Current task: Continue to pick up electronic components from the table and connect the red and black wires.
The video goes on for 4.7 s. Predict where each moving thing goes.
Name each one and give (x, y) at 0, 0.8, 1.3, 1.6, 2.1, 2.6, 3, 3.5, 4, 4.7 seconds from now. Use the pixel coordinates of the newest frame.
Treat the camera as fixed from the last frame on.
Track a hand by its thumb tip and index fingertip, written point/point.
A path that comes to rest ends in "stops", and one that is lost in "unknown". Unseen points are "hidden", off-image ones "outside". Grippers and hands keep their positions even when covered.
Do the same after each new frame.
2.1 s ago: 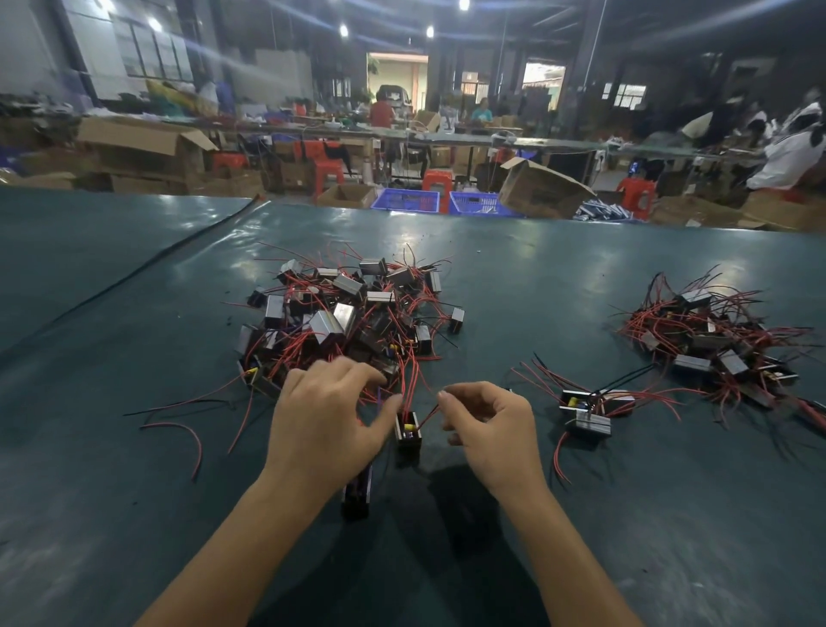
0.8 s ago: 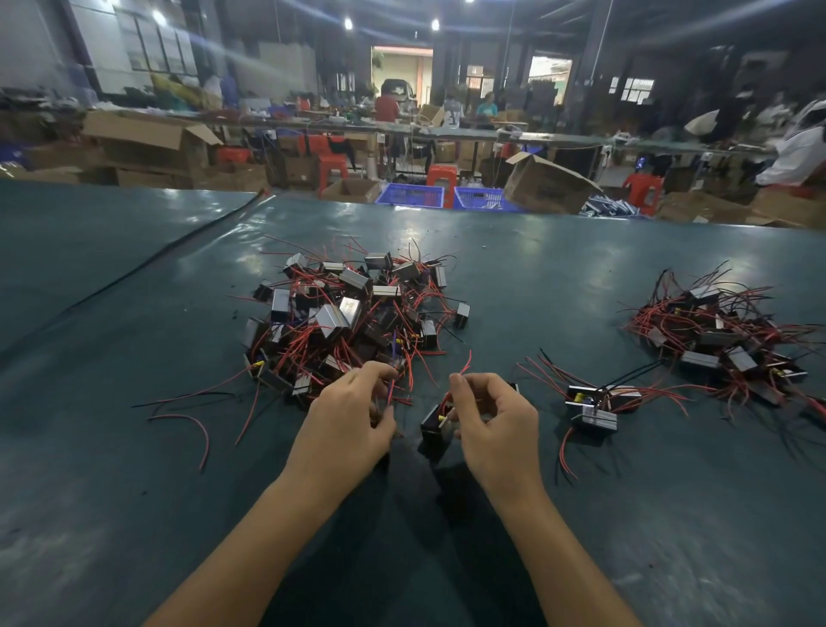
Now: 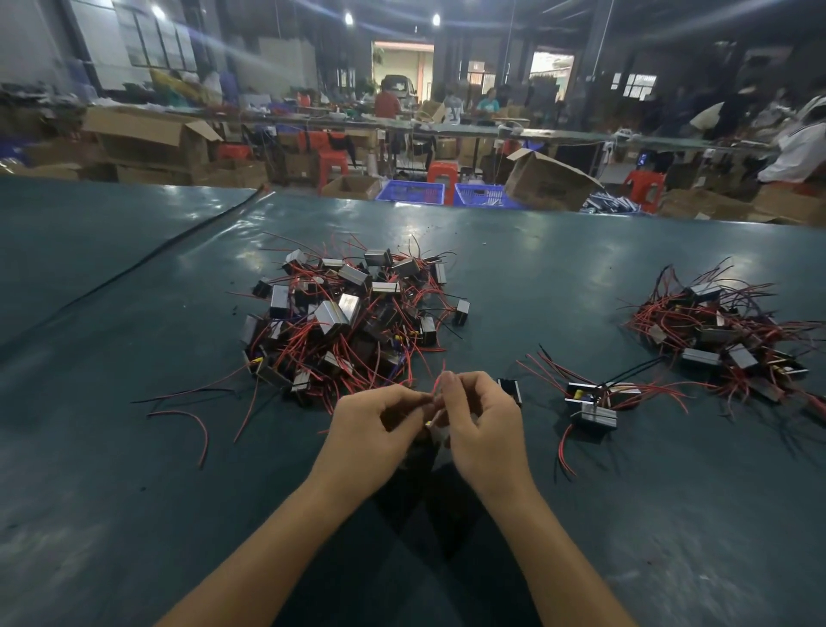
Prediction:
black and silver module with red and black wires: (438, 433) (448, 424) (491, 377) (552, 348) (476, 429) (527, 424) stops
left hand: (427, 410)/(440, 398) (405, 388)/(410, 382) (382, 393)/(388, 376) (402, 405)/(400, 399) (388, 381)/(391, 387) (361, 371)/(370, 363) (341, 363)/(359, 356) (345, 365)/(361, 358) (356, 367)/(369, 357) (364, 373)/(377, 363)
right hand: (445, 374)/(437, 397) (473, 362)/(463, 378) (543, 338)/(530, 342) (614, 323)/(597, 322) (473, 367)/(469, 387) (417, 327)/(418, 347) (400, 331)/(401, 338) (407, 308)/(421, 283) (394, 305)/(415, 279) (388, 290)/(390, 276)

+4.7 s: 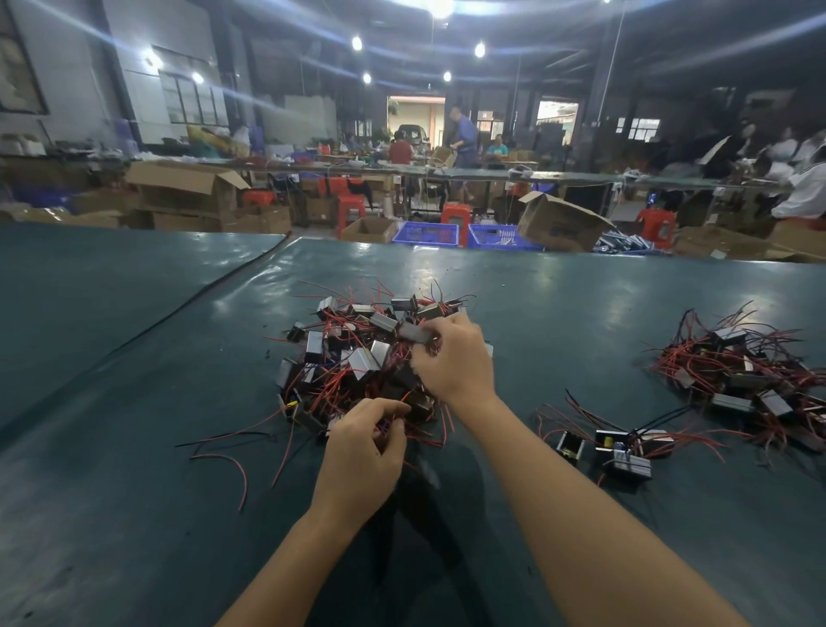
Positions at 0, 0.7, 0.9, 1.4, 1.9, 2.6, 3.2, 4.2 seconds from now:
black and silver module with red and black wires: hidden (394, 499) (403, 506) (403, 503) (400, 519) (409, 507) (414, 512) (418, 521)
black and silver module with red and black wires: (416, 335) (485, 451) (487, 453) (487, 454) (446, 473) (486, 479) (457, 504) (452, 499)
left hand: (399, 421)/(413, 410) (419, 420)/(434, 417) (417, 402)/(451, 429) (446, 420)/(444, 420) (449, 441)/(457, 434) (438, 424)/(444, 414) (445, 419)/(450, 420) (454, 422)/(461, 427)
right hand: (420, 338)/(421, 324) (486, 419)/(483, 438) (501, 417)/(500, 440) (498, 428)/(553, 407) (447, 435)/(447, 427) (506, 414)/(504, 419) (466, 427)/(457, 424) (461, 452)/(523, 409)

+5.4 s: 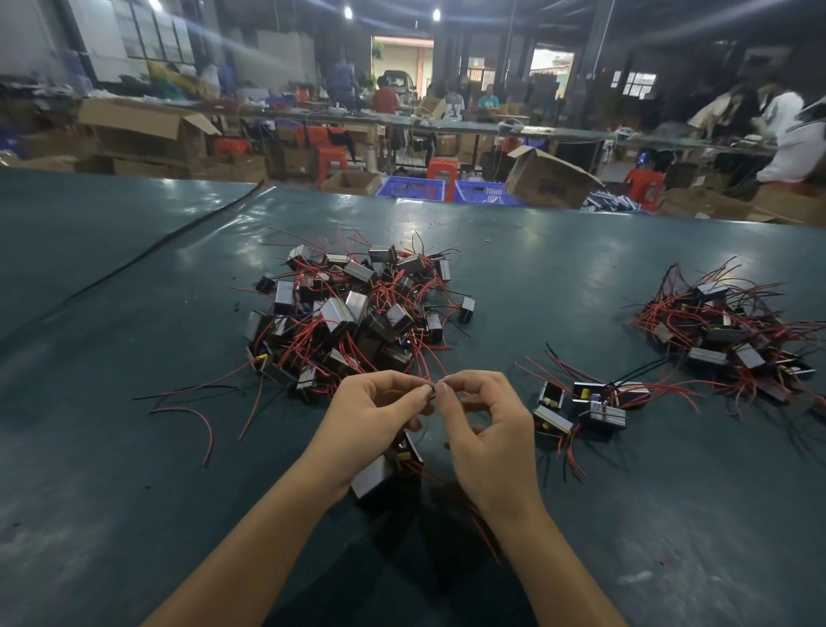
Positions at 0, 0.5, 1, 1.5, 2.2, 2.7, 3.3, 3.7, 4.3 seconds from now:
black and silver module with red and black wires: (372, 480) (368, 478) (366, 472) (364, 465) (368, 451) hidden hidden hidden (348, 463)
black and silver module with red and black wires: (405, 452) (404, 451) (396, 454) (398, 444) (401, 436) (386, 443) (392, 441) (396, 446) (387, 453)
left hand: (426, 392)/(435, 392) (432, 398)/(439, 393) (439, 403)/(443, 391) (428, 391)/(429, 379) (428, 387)/(428, 371) (430, 398)/(437, 380) (426, 387)/(431, 365) (430, 398)/(437, 378) (426, 411)/(434, 394)
right hand: (439, 386)/(438, 386) (439, 385)/(439, 387) (447, 395)/(441, 388) (441, 386)/(436, 394) (431, 396)/(430, 402) (436, 407)/(440, 421) (435, 393)/(431, 404) (431, 397)/(432, 429) (426, 403)/(433, 429)

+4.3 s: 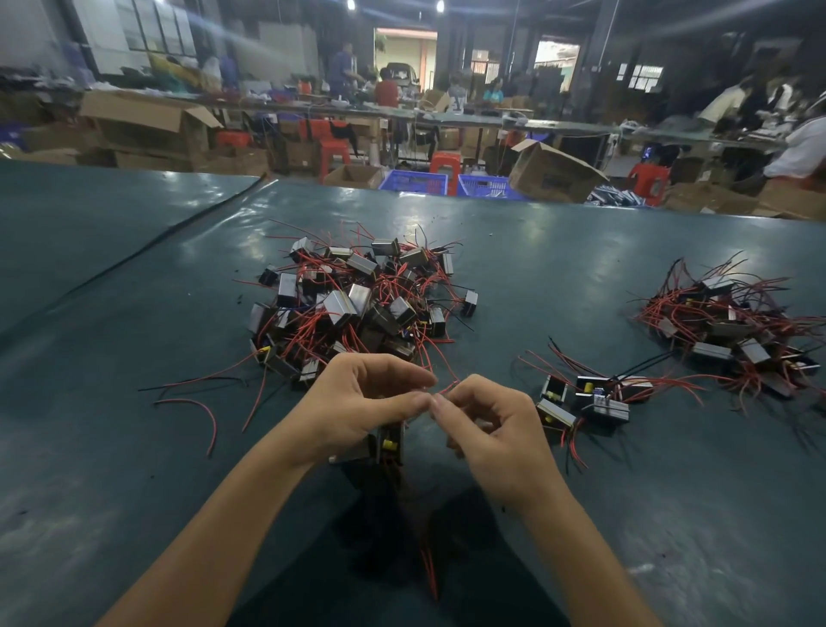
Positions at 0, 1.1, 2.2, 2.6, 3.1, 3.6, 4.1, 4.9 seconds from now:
black and silver module with red and black wires: (351, 452) (363, 451) (356, 453) (358, 444) (350, 455) (340, 435) (345, 436) (351, 432)
black and silver module with red and black wires: (390, 443) (395, 434) (389, 442) (394, 434) (388, 446) (385, 421) (394, 418) (425, 427)
left hand: (430, 402)/(437, 386) (428, 385)/(430, 365) (434, 398)/(441, 378) (423, 383)/(426, 365) (426, 392)/(428, 376) (379, 349)/(375, 343) (372, 340)/(381, 333) (356, 340)/(375, 329)
right hand: (429, 395)/(436, 420) (429, 384)/(425, 401) (442, 373)/(438, 407) (431, 381)/(434, 383) (429, 397)/(429, 406) (408, 457)/(411, 442) (453, 414)/(455, 415) (506, 348)/(465, 399)

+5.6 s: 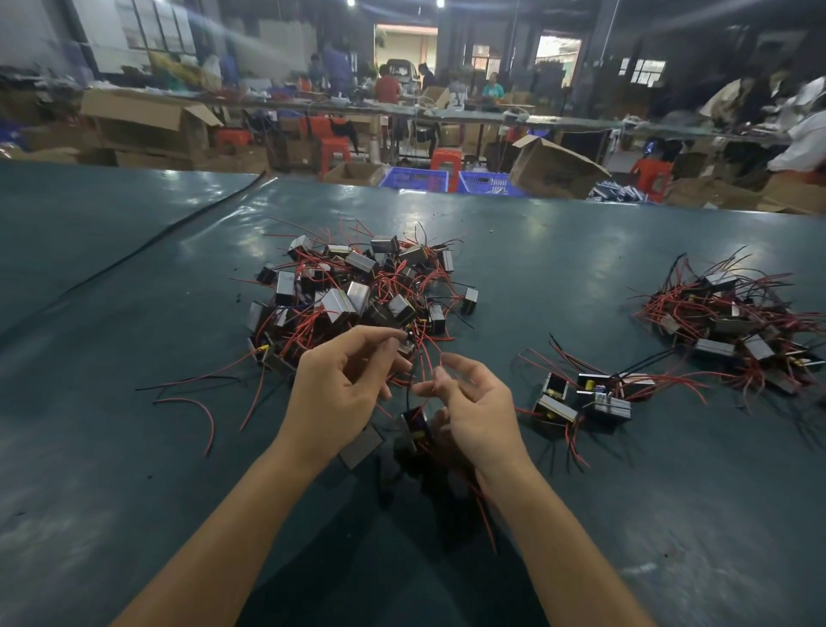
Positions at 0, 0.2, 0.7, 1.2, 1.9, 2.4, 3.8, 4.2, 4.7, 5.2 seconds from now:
black and silver module with red and black wires: (360, 447) (368, 455) (374, 459) (375, 459) hidden hidden hidden hidden hidden hidden
black and silver module with red and black wires: (418, 430) (425, 441) (411, 443) (414, 437) (405, 452) (399, 452) hidden (390, 456) (395, 471) (391, 460)
left hand: (395, 344)/(405, 331) (405, 353)/(412, 349) (414, 359)/(419, 367) (420, 383)/(444, 374) (435, 394)/(446, 393) (434, 395)/(440, 390) (433, 407)/(436, 402) (429, 395)/(432, 397) (444, 414)/(447, 409) (432, 407)/(438, 401)
right hand: (433, 369)/(435, 356) (443, 366)/(451, 358) (417, 385)/(413, 375) (435, 381)/(433, 363) (442, 380)/(441, 386) (441, 377)/(436, 404) (441, 399)/(444, 421) (435, 403)/(438, 408) (443, 403)/(446, 427) (438, 399)/(437, 427)

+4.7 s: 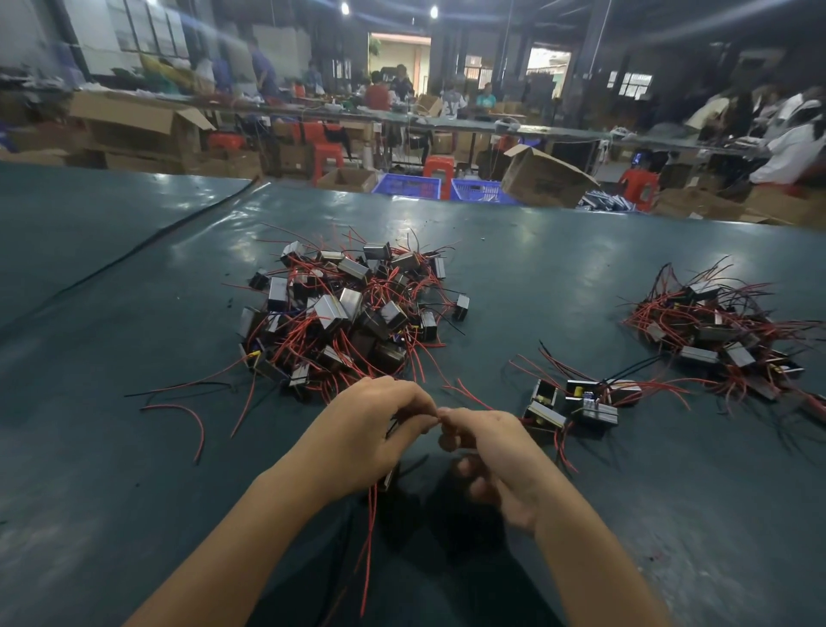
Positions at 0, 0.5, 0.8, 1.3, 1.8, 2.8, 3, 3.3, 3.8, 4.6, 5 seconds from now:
black and silver module with red and black wires: (386, 477) (382, 466) (380, 459) (379, 462) (390, 471) (382, 457) (382, 465) (389, 470) (382, 461) stops
left hand: (435, 420)/(438, 415) (424, 413)/(429, 407) (418, 399)/(423, 398) (418, 399)/(424, 404) (428, 412)/(430, 409) (414, 395)/(420, 394) (420, 405)/(425, 403) (431, 414)/(432, 408) (418, 397)/(426, 397) (422, 404)/(427, 397) (424, 404)/(429, 399)
right hand: (434, 409)/(437, 432) (429, 405)/(429, 433) (422, 410)/(418, 414) (431, 408)/(424, 390) (432, 412)/(433, 426) (425, 409)/(421, 407) (425, 404)/(428, 408) (435, 410)/(434, 424) (429, 396)/(428, 390) (430, 388)/(430, 408) (431, 396)/(427, 419)

